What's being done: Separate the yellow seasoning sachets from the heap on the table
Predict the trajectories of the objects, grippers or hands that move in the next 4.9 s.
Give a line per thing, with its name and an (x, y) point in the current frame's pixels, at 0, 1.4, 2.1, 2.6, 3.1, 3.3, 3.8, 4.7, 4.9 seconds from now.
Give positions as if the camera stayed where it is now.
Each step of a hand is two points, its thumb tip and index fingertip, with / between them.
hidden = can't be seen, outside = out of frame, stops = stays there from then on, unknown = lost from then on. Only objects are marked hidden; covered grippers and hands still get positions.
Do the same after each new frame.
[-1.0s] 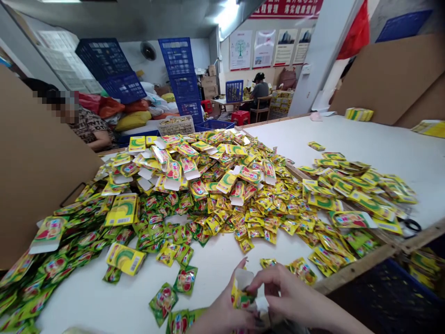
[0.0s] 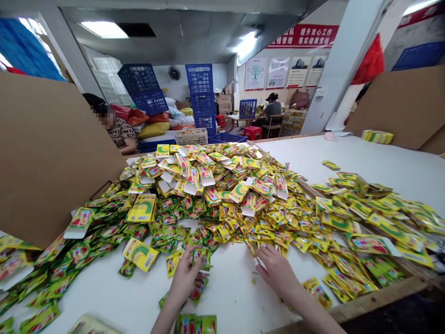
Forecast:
small yellow carton: hidden (250, 218) (224, 262) (241, 285) (289, 254) (327, 208) hidden hidden hidden
small yellow carton: hidden hidden (257, 220) (257, 220) (257, 220) (257, 220) (257, 220) (257, 220) (251, 201)
bunch of green and yellow sachets: (200, 259) hidden (254, 244) (250, 275) hidden hidden hidden hidden hidden
bunch of green and yellow sachets: hidden hidden hidden hidden hidden (194, 244) (202, 243) (264, 263) (275, 272)
left hand: (203, 255)/(199, 247) (249, 224)/(252, 214) (242, 273)/(233, 266) (256, 302)/(256, 270) (248, 275)/(244, 246) (195, 253)/(192, 235) (199, 248)/(199, 243) (254, 231)/(255, 228) (263, 218)/(260, 209)

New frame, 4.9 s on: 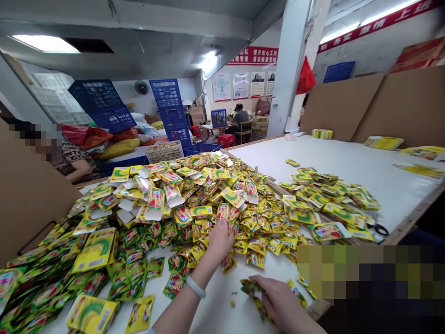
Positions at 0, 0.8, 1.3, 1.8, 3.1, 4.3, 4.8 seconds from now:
small yellow carton: (222, 214) (193, 293) (207, 310) (220, 328) hidden hidden hidden
small yellow carton: (222, 216) (222, 216) (222, 216) (222, 216) (222, 216) (216, 270) (204, 302)
bunch of green and yellow sachets: (252, 289) (232, 282) (212, 284) hidden hidden hidden hidden
bunch of green and yellow sachets: hidden hidden hidden hidden (196, 282) (234, 278) (226, 259)
left hand: (235, 231)/(232, 222) (199, 286)/(203, 272) (228, 331)/(224, 295) outside/(237, 322) (182, 287)/(188, 277) (212, 287)/(213, 252) (216, 301)/(215, 287)
right hand: (264, 296)/(251, 286) (237, 280)/(231, 279) (230, 289)/(207, 288) (241, 314)/(235, 328) (205, 271)/(214, 271) (236, 269)/(233, 273) (229, 263)/(230, 257)

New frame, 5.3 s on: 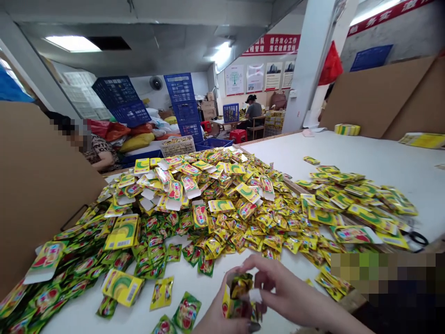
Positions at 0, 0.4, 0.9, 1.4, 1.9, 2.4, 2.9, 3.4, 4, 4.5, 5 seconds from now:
small yellow carton: (242, 304) (257, 316) (312, 206) hidden hidden hidden hidden hidden hidden hidden hidden
small yellow carton: (248, 192) (248, 192) (248, 192) (248, 192) (248, 192) (245, 191) (238, 263) (237, 284) (242, 295) (249, 313) (244, 308)
bunch of green and yellow sachets: hidden hidden hidden (194, 257) (241, 258) (285, 262) (255, 244) (244, 262) (250, 283) hidden hidden
right hand: (261, 295)/(240, 289) (273, 316)/(266, 325) (316, 228)/(306, 215) (252, 286)/(239, 280) (252, 266)/(253, 245) (283, 265)/(281, 262) (258, 251)/(254, 242) (255, 263)/(246, 255) (265, 287)/(248, 291) (282, 317)/(256, 322) (271, 321)/(252, 324)

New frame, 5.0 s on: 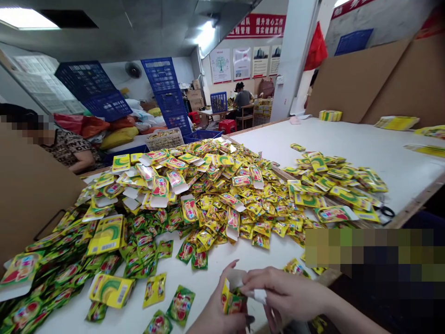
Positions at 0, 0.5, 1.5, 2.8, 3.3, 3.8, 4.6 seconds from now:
small yellow carton: (234, 297) (305, 180) hidden hidden hidden hidden hidden
small yellow carton: (233, 222) (233, 222) (233, 222) (202, 278) (221, 298) (229, 299) hidden
bunch of green and yellow sachets: hidden (197, 258) (231, 267) (244, 252) (224, 277) hidden hidden
left hand: (251, 325)/(238, 264) (206, 271)/(211, 253) (229, 262)/(231, 261) (214, 267)/(213, 253) (245, 310)/(216, 248) (254, 320)/(226, 253) (183, 268)/(183, 251)
right hand: (260, 306)/(242, 311) (301, 209)/(292, 198) (242, 274)/(235, 243) (240, 258)/(237, 251) (246, 281)/(225, 292) (251, 302)/(234, 312) (275, 234)/(265, 229)

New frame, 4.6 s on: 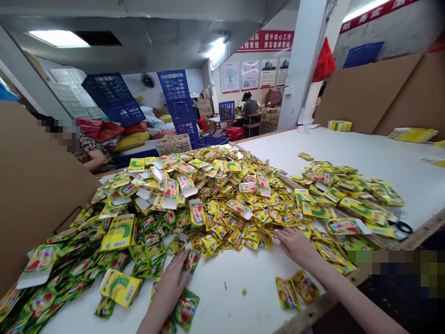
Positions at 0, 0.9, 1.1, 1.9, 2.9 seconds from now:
small yellow carton: (239, 209) (239, 209) (239, 209) (236, 216) (236, 277)
bunch of green and yellow sachets: (191, 260) (221, 264) (232, 273) (268, 288) (245, 275)
left hand: (189, 270)/(189, 254) (212, 271)/(217, 266) (226, 270)/(232, 265) (248, 211)/(246, 206) (250, 292)/(253, 276)
right hand: (282, 241)/(271, 235) (225, 300)/(211, 284) (238, 285)/(238, 248) (288, 300)/(266, 286) (260, 276)/(244, 274)

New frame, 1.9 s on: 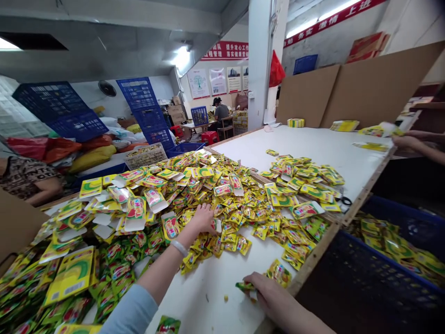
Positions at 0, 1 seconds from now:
small yellow carton: (211, 223) (205, 291)
bunch of green and yellow sachets: (247, 289) (216, 285)
left hand: (222, 216)/(221, 210) (224, 301)/(226, 283)
right hand: (265, 295)/(244, 287) (232, 282)/(214, 284)

